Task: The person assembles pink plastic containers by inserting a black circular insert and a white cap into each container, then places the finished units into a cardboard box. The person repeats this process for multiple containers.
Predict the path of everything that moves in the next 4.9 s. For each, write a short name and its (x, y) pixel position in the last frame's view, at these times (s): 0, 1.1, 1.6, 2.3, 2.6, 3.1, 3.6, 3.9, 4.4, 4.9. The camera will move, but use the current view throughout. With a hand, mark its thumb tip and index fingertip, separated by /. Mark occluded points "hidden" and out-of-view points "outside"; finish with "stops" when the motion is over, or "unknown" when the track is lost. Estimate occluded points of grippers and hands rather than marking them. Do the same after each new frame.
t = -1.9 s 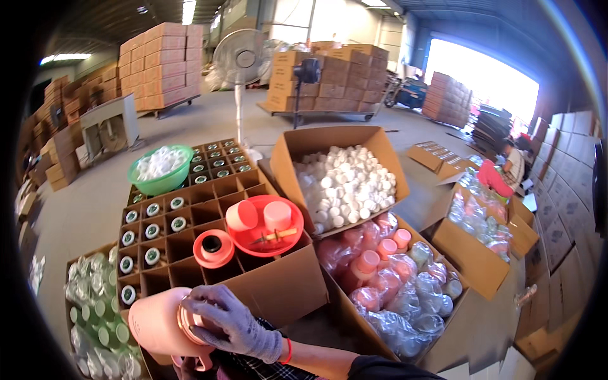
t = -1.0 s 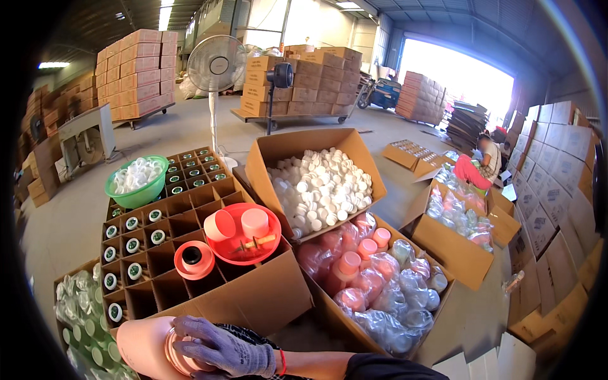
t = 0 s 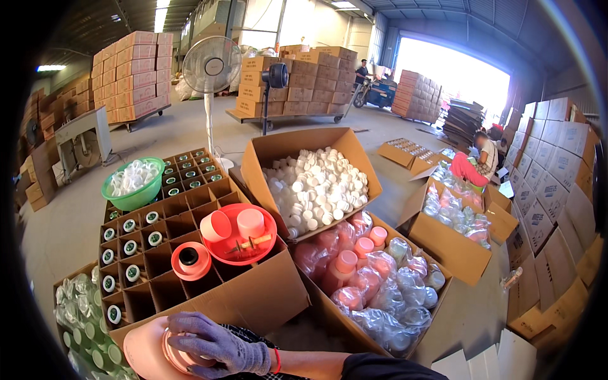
pink thermos jug with handle: (157, 350) (160, 354) (156, 348) (145, 346) (146, 347) (160, 355) (180, 360) (190, 361) (173, 357) (158, 358)
pink cup lid: (216, 226) (216, 226) (216, 226) (216, 226) (216, 226) (222, 335) (225, 357) (231, 364) (247, 334) (188, 218)
white stopper cap: hidden hidden (191, 324) (173, 317) (176, 319) (212, 331) hidden hidden hidden (217, 332)
left hand: outside/(182, 376) outside/(186, 376) outside/(174, 375) outside/(160, 375) (161, 379)/(161, 374) outside/(168, 373) outside outside outside outside/(179, 379)
right hand: (192, 367)/(169, 338) (196, 362)/(177, 321) (193, 346)/(174, 309) (191, 265)/(179, 250) (225, 238)/(223, 228) (242, 332)/(232, 327) outside/(233, 362) (260, 378)/outside (255, 315)/(239, 308) (187, 227)/(190, 197)

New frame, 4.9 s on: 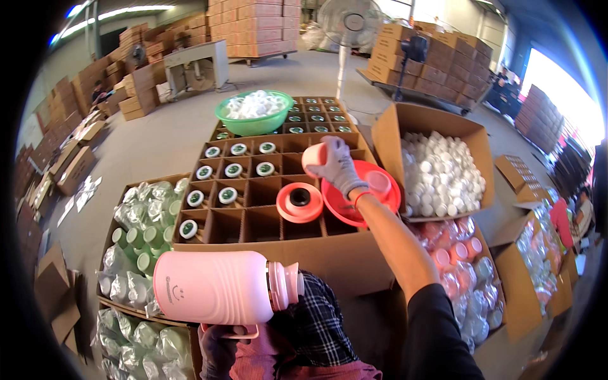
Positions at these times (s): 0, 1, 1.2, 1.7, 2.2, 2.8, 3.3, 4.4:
pink thermos jug with handle: (220, 288) (207, 287) (215, 282) (229, 297) (237, 288) (223, 298) (286, 351) (292, 364)
pink cup lid: (316, 160) (249, 164) stops
pink cup lid: (376, 184) (381, 189) (376, 188) (357, 276) (312, 308) (303, 313) (286, 301) (275, 322)
white stopper cap: (300, 284) (278, 279) (289, 273) (313, 295) hidden hidden hidden hidden
left hand: (220, 324)/(230, 316) (209, 320)/(220, 312) (213, 322)/(225, 318) (214, 336)/(233, 337) (238, 330)/(251, 323) (204, 329)/(197, 317) (250, 362)/(251, 342) (205, 323)/(207, 310)
right hand: (309, 168)/(323, 139) (375, 183)/(383, 169) (369, 200)/(375, 174) (364, 287)/(364, 304) (317, 324)/(330, 277) (306, 313)/(298, 283) (294, 284)/(284, 283) (422, 238)/(419, 237)

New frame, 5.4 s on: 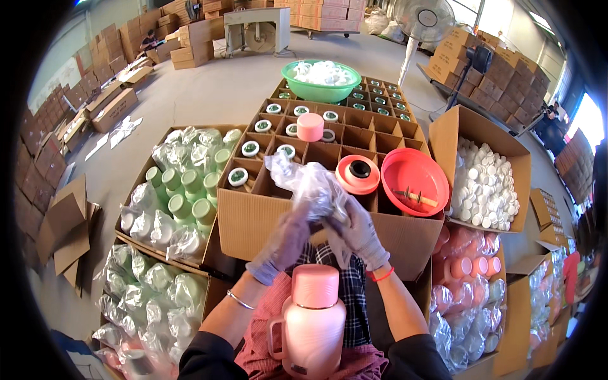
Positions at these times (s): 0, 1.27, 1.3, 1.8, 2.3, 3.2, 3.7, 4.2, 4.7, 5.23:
pink thermos jug with handle: (313, 334) (321, 344) (322, 343) (375, 342) (473, 275) (428, 269) (428, 269) hidden hidden hidden
pink thermos jug with handle: (449, 269) (449, 269) (449, 269) (449, 269) (449, 269) (449, 269) (463, 265) (419, 284) (341, 353) (329, 335)
pink cup lid: (314, 286) (314, 300) (314, 299) (432, 317) (496, 298) hidden hidden hidden hidden hidden
pink cup lid: (462, 267) (462, 267) (462, 267) (462, 267) (462, 267) (462, 267) (483, 252) (464, 227) (364, 300) (343, 278)
clear plastic bag: (309, 190) (326, 314) (327, 314) (397, 330) (466, 270) (428, 266) (428, 266) hidden hidden hidden
left hand: (300, 203)/(321, 202) outside outside outside (364, 309)/(375, 299) (334, 278)/(344, 282) (332, 277)/(347, 280) (389, 251)/(393, 214) (349, 333)/(341, 267) (315, 310)/(312, 262)
right hand: (327, 220)/(334, 192) (341, 362)/(353, 338) (342, 360)/(352, 337) (401, 349)/(401, 334) (460, 295)/(457, 294) (443, 287)/(444, 287) (455, 277)/(458, 270) (461, 265)/(455, 256) (349, 317)/(355, 258) (351, 292)/(325, 254)

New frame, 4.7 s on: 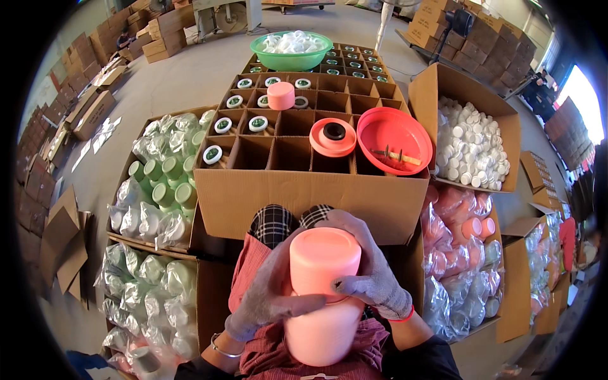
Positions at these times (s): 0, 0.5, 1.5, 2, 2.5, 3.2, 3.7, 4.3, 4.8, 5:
pink thermos jug with handle: (322, 325) (312, 308) (297, 302) (289, 267) (265, 216) (253, 207) (252, 202) (286, 214) (290, 213) (288, 208)
pink cup lid: (325, 261) (307, 248) (402, 126) stops
small knife with yellow handle: (400, 157) (400, 157) (400, 157) (400, 158) (418, 139) (357, 247) (352, 221) (384, 248) (377, 241) (369, 238)
left hand: (328, 303)/(316, 232) (295, 280)/(291, 230) (290, 287)/(308, 256) (272, 277)/(290, 220) (277, 265)/(268, 188) (267, 248)/(243, 167) (267, 245)/(241, 165) (337, 277)/(357, 219) (345, 266)/(364, 218) (339, 259)/(352, 216)
right hand: (327, 285)/(331, 220) (328, 257)/(301, 220) (401, 133)/(408, 117) (407, 156)/(411, 154) (422, 146)/(417, 133) (357, 259)/(352, 237) (349, 227)/(347, 215) (391, 254)/(394, 247) (389, 255)/(393, 246) (381, 259)/(384, 249)

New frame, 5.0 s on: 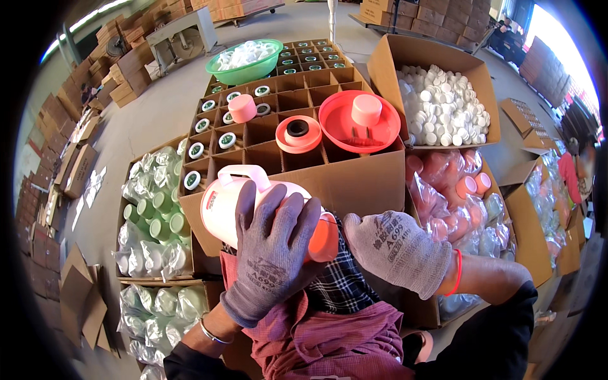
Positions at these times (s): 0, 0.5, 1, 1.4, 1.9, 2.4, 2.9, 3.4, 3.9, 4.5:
pink thermos jug with handle: (258, 213) (239, 183) (239, 178) (238, 179) (229, 180) (301, 212) (297, 293) (297, 293) (297, 293) (292, 280)
small knife with yellow handle: (342, 223) (345, 262) (321, 296) (290, 327) (333, 182) (364, 125) (364, 125) (364, 125) (364, 125) hidden
pink round base with black insert: hidden hidden hidden hidden hidden (325, 146) (285, 268) (279, 246) (276, 196) (347, 126)
left hand: (317, 250)/(313, 205) (293, 228)/(287, 205) (279, 227)/(274, 210) (282, 227)/(242, 209) (245, 203)/(191, 181) (258, 296)/(260, 264) (210, 259)/(223, 249) (275, 274)/(274, 237) (273, 229)/(269, 202) (281, 252)/(293, 238)
right hand: (360, 241)/(360, 230) (317, 237)/(323, 254) (290, 262)/(286, 281) (266, 256)/(257, 282) (329, 197)/(328, 187) (336, 168)/(334, 146) (331, 242)/(330, 222) (286, 217)/(281, 206) (274, 206)/(263, 178) (292, 142)/(289, 126)

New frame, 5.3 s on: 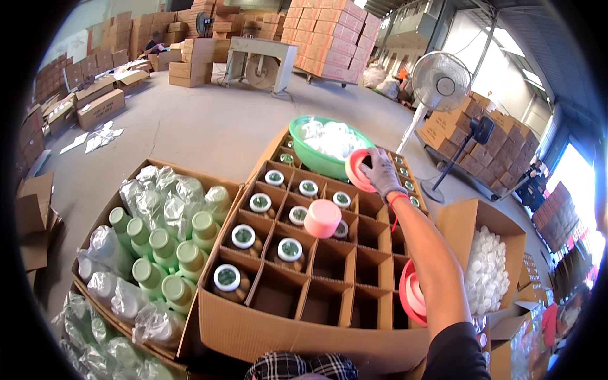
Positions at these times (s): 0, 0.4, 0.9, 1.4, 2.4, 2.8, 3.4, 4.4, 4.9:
pink cup lid: (322, 218) (317, 219) (327, 142) (335, 141) stops
pink round base with black insert: (362, 170) (359, 151) stops
silver glass liner with white ring: (341, 229) (341, 229) (341, 229) (343, 229) outside outside outside outside outside
left hand: outside outside/(339, 379) outside/(340, 376) outside (266, 352)/(290, 325) outside outside outside outside
right hand: (360, 165)/(367, 151) (314, 225)/(309, 196) (322, 152)/(320, 139) (338, 239)/(336, 218) outside/(397, 369) outside outside outside (425, 294)/(420, 278)

